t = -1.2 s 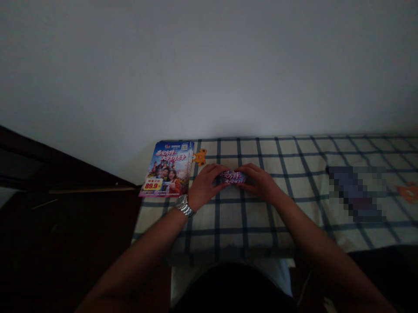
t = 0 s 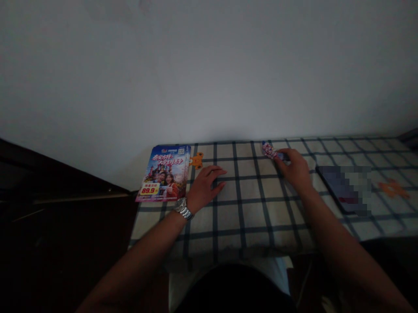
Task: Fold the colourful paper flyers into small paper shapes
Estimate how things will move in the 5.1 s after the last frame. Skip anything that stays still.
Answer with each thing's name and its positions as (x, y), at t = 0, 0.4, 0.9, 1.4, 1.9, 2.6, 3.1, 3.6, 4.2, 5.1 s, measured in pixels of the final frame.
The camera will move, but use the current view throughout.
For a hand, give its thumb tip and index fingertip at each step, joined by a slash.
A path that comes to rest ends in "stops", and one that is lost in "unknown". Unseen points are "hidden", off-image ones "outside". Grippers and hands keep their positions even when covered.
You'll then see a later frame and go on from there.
folded purple-blue paper flyer: (273, 153) (284, 150) stops
colourful paper flyer: (164, 173) (164, 173) (164, 173) (164, 173) (164, 173) (164, 173) (164, 175) (165, 175) (166, 168) (223, 172)
left hand: (224, 183)/(227, 174) (224, 183)/(227, 176) (224, 184)/(227, 177) (224, 184)/(227, 178) (224, 186)/(228, 178) (167, 194)/(171, 183) (167, 203)/(170, 186) (163, 201)/(167, 189) (160, 184)/(160, 183) (234, 192)/(237, 190)
right hand: (276, 158)/(277, 153) (285, 155)/(288, 150) (286, 153)/(288, 147) (247, 179)/(241, 170) (246, 182)/(240, 174) (246, 181)/(240, 175) (246, 181)/(241, 175) (246, 181)/(241, 175) (246, 181)/(240, 176) (250, 176)/(245, 170)

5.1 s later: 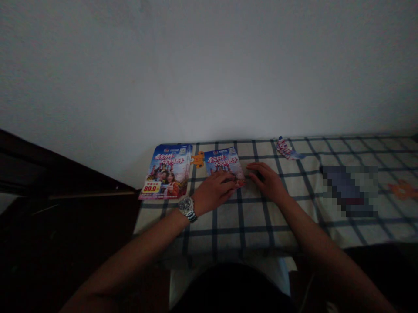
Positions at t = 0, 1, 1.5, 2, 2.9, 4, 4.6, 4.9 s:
left hand: (234, 191)/(238, 189) (230, 204)/(231, 184) (227, 191)/(230, 187) (228, 192)/(229, 188) (224, 186)/(230, 180) (224, 182)/(226, 171) (223, 178)/(226, 169) (223, 174)/(226, 161)
right hand: (250, 175)/(246, 169) (243, 189)/(238, 181) (243, 192)/(239, 181) (242, 190)/(238, 187) (243, 184)/(242, 183) (238, 177)/(237, 172) stops

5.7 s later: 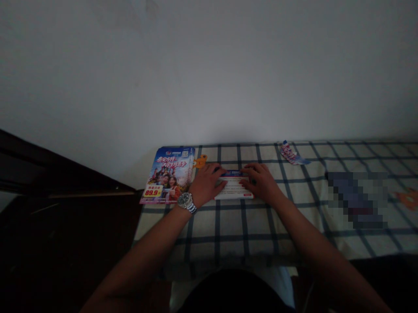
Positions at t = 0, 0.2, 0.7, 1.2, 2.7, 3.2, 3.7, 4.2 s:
left hand: (225, 182)/(227, 172) (226, 181)/(227, 171) (227, 180)/(225, 175) (226, 181)/(225, 176) (226, 181)/(225, 176) (227, 180)/(232, 175) (229, 187)/(234, 182) (233, 192)/(237, 183)

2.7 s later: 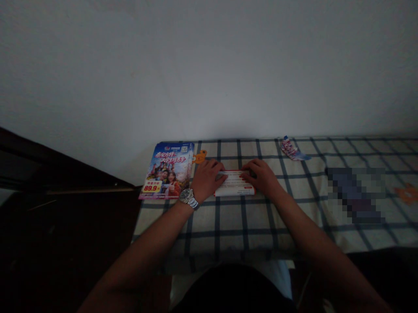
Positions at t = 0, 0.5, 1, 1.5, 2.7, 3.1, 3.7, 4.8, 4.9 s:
left hand: (226, 177)/(224, 172) (227, 176)/(232, 171) (229, 182)/(234, 178) (232, 188)/(237, 179) (233, 192)/(237, 178) (234, 195)/(236, 178) (233, 197)/(237, 178) (224, 197)/(232, 178) (222, 196)/(230, 178)
right hand: (243, 175)/(242, 171) (242, 175)/(241, 173) (242, 176)/(242, 174) (244, 173)/(241, 172) (237, 195)/(234, 176) (236, 195)/(234, 176) (237, 195)/(234, 175) stops

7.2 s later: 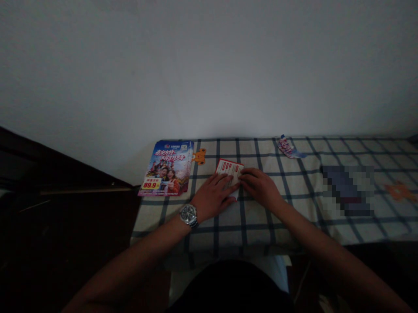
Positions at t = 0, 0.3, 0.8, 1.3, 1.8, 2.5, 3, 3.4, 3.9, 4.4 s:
left hand: (235, 200)/(240, 184) (234, 198)/(241, 185) (233, 198)/(241, 186) (233, 198)/(240, 186) (236, 199)/(240, 184) (233, 191)/(235, 180) (229, 199)/(229, 189) (229, 193)/(230, 189) (230, 195)/(230, 188) (224, 183)/(225, 180)
right hand: (243, 183)/(238, 179) (242, 180)/(240, 180) (243, 174)/(242, 175) (246, 163)/(246, 166) (245, 169)/(243, 169) (241, 179)/(238, 174) (241, 179)/(237, 174) (242, 181)/(237, 179) (242, 187)/(240, 187) (242, 185)/(239, 181)

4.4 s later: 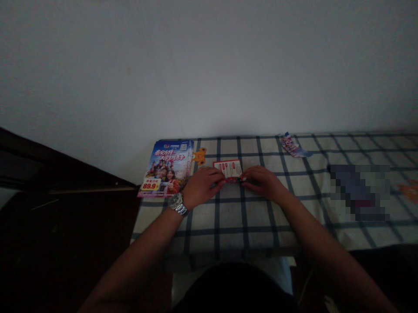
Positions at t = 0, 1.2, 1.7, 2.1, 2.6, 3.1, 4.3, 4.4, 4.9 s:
colourful paper flyer: (228, 171) (229, 174) (230, 174) (230, 177) (230, 179) (233, 181) stops
left hand: (225, 183)/(226, 181) (223, 175)/(225, 167) (223, 175)/(224, 164) (225, 177)/(227, 169) (225, 178)/(228, 172) (229, 177)/(230, 173) stops
right hand: (243, 185)/(241, 181) (240, 176)/(240, 176) (240, 176)/(238, 164) (241, 174)/(239, 165) (242, 174)/(241, 172) (243, 173)/(244, 176) (243, 174)/(242, 171) stops

